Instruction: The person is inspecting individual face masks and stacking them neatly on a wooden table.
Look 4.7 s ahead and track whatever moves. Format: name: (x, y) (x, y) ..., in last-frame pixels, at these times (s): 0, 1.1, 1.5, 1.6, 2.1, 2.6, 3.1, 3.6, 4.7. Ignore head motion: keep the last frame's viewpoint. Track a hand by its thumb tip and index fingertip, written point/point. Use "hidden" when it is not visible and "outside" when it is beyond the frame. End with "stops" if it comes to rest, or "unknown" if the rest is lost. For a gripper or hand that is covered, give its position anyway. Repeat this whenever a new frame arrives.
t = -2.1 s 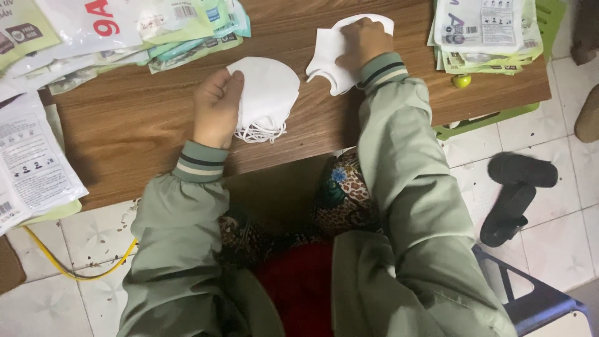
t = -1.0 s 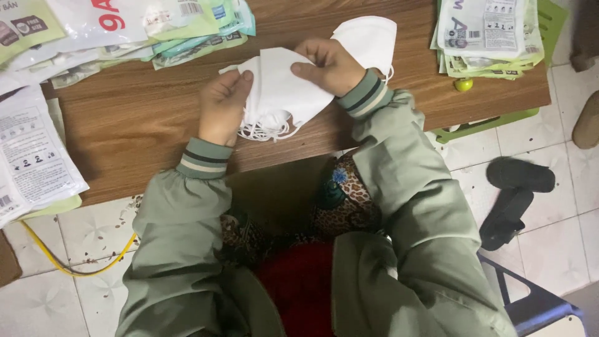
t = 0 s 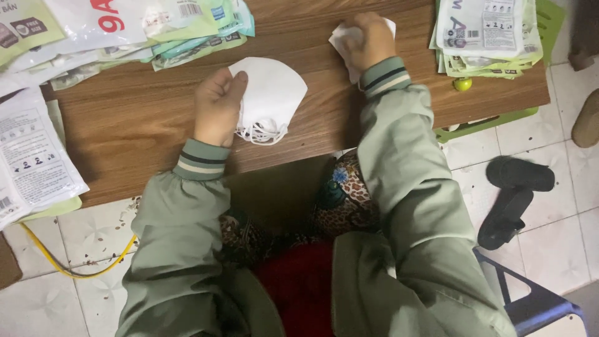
stack of white face masks: (267, 98) (267, 103) (263, 116) (264, 118) (267, 105) (266, 103) (254, 103) (261, 112) (262, 96)
white face mask: (350, 45) (329, 54) (281, 92) (276, 97) (268, 96) (269, 94) hidden hidden hidden
white face mask: hidden hidden (348, 46) (348, 46) (334, 52) (332, 51) (291, 75) (269, 90) (261, 86)
white face mask: hidden hidden hidden hidden hidden hidden (349, 40) (349, 40) (337, 47)
left hand: (244, 74)/(251, 78) (242, 85)/(251, 74) (255, 75)/(256, 73) (251, 75)/(258, 75) (245, 76)/(253, 80) (240, 75)/(242, 79) (238, 70)/(246, 67) (237, 69)/(250, 67) (229, 69)/(230, 62)
right hand: (340, 40)/(345, 26) (334, 41)/(343, 33) (280, 76)/(285, 70) (273, 81)/(280, 77) (337, 51)/(348, 29) (343, 49)/(346, 37) (298, 58)/(305, 55) (276, 76)/(284, 72) (336, 35)/(351, 12)

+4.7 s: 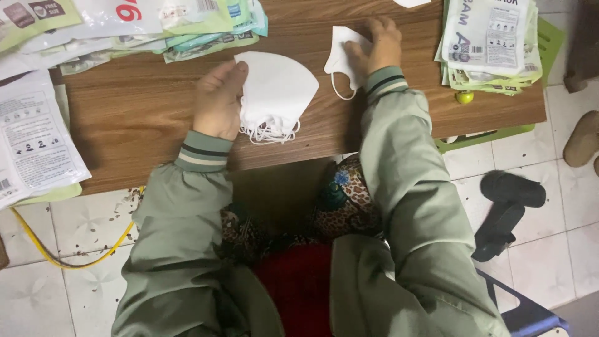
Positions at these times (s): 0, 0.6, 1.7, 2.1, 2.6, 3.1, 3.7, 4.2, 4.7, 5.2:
white face mask: (347, 54) (346, 56) (312, 89) (287, 97) (281, 99) (273, 89) (274, 92) (273, 90) (280, 92) (275, 90)
white face mask: hidden hidden hidden hidden hidden hidden hidden (343, 55) (333, 61) (331, 61)
left hand: (244, 68)/(246, 61) (248, 68)/(252, 64) (247, 67)/(250, 62) (257, 70)/(262, 67) (261, 77)/(266, 77) (258, 74)/(262, 70) (263, 77)/(267, 72) (251, 69)/(254, 69) (254, 69)/(256, 64) (250, 69)/(253, 65)
right hand: (347, 43)/(363, 22) (347, 56)/(355, 48) (308, 69)/(306, 66) (284, 88)/(291, 85) (281, 80)/(285, 77) outside outside (366, 85)/(372, 86) (339, 61)/(342, 50) (337, 63)/(339, 50)

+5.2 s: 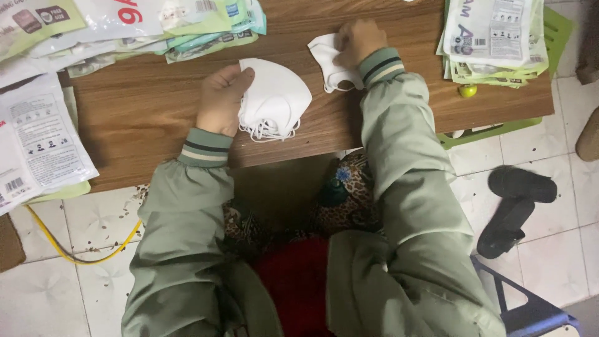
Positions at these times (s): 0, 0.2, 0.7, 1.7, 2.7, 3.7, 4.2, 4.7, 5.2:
stack of white face masks: (272, 98) (269, 98) (258, 108) (287, 101) (279, 112) (269, 114) (319, 67) (342, 59) (348, 61)
white face mask: (333, 60) (335, 56) (292, 90) (278, 94) hidden hidden hidden hidden hidden
white face mask: hidden hidden (337, 38) (330, 53) (285, 79) (214, 56) (229, 67) (254, 79) (258, 80)
left hand: (252, 71)/(255, 66) (252, 72)/(255, 69) (251, 73)/(260, 71) (253, 76)/(255, 86) (242, 65)/(248, 59) (160, 45)/(167, 38) (182, 49)/(190, 44) (217, 56)/(222, 51) (222, 57)/(226, 52)
right hand: (339, 62)/(341, 49) (344, 51)/(345, 35) (288, 75)/(289, 70) (332, 58)/(342, 38) (289, 65)/(288, 60) (245, 114)/(240, 99) (283, 83)/(304, 84) (337, 56)/(349, 23) (336, 59)/(345, 33)

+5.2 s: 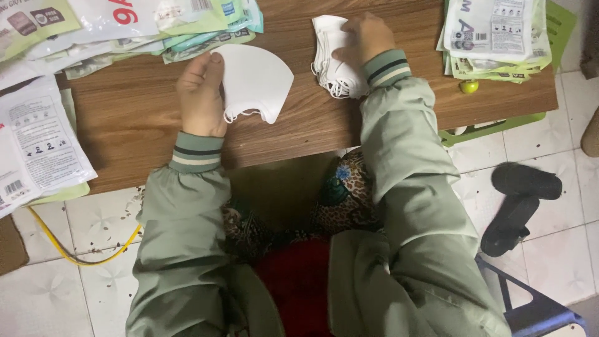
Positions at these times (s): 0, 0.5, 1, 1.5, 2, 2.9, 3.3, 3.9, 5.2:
white face mask: (337, 47) (336, 48) (311, 77) (283, 106) (284, 108) (271, 92) (272, 92) (267, 91) hidden
white face mask: hidden hidden hidden (353, 48) (353, 48) (340, 50) (337, 51) (336, 72) (283, 111)
small stack of white face masks: hidden hidden hidden (276, 108) (278, 109) (269, 95) (270, 96) (266, 95) (277, 110)
left hand: (218, 57)/(222, 51) (221, 59)/(225, 53) (237, 67)/(237, 60) (257, 78)/(261, 71) (265, 83)/(266, 73) (248, 74)/(251, 70) (249, 75)/(252, 70) (243, 73)/(247, 75) (257, 79)/(268, 82)
right hand: (335, 57)/(343, 30) (343, 43)/(344, 34) (304, 59)/(309, 51) (270, 82)/(273, 76) (267, 81)/(273, 74) (312, 44)/(316, 38) (332, 56)/(340, 33) (334, 43)/(336, 36) (268, 86)/(274, 81)

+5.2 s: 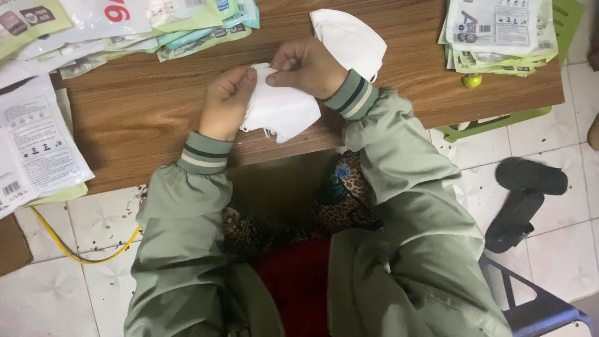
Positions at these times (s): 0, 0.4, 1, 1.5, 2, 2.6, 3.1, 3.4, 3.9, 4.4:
white face mask: (282, 106) (282, 104) (273, 92) (272, 93) (264, 87) hidden hidden hidden hidden hidden
white face mask: (352, 41) (352, 41) (352, 41) (338, 45) (322, 57) (271, 90) (280, 91) stops
small stack of white face masks: (276, 105) (277, 105) (272, 95) (271, 95) (263, 90) (269, 95) stops
left hand: (255, 73)/(267, 76) (260, 77)/(265, 70) (247, 69)/(254, 74) (248, 70)/(253, 74) (241, 67)/(249, 72) (244, 67)/(250, 62) (251, 70)/(255, 67) (246, 69)/(250, 62) (260, 79)/(263, 68) (256, 79)/(263, 71)
right hand: (267, 80)/(273, 75) (267, 73)/(276, 73) (338, 54)/(346, 29) (337, 55)/(344, 34) (322, 31)/(328, 25) (270, 69)/(277, 65) (266, 72)/(272, 68) (264, 78)/(268, 50) (271, 79)/(272, 65) (333, 40)/(342, 15)

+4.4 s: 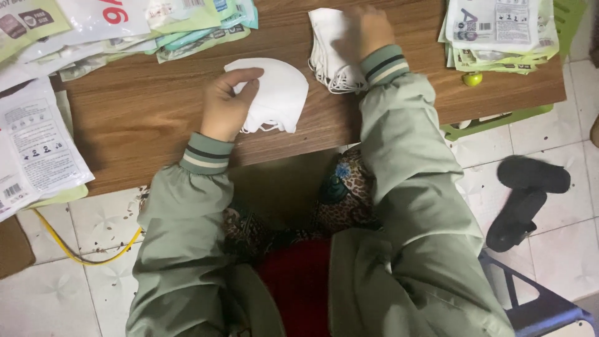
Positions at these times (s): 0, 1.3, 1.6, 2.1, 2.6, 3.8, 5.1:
white face mask: (335, 42) (337, 43) (318, 63) (273, 92) (267, 89) stops
right hand: (333, 40)/(342, 15) (351, 35)/(348, 23) (322, 40)/(329, 31) (270, 70)/(274, 63) (340, 44)/(345, 18) (340, 46)/(345, 30) (339, 46)/(341, 28)

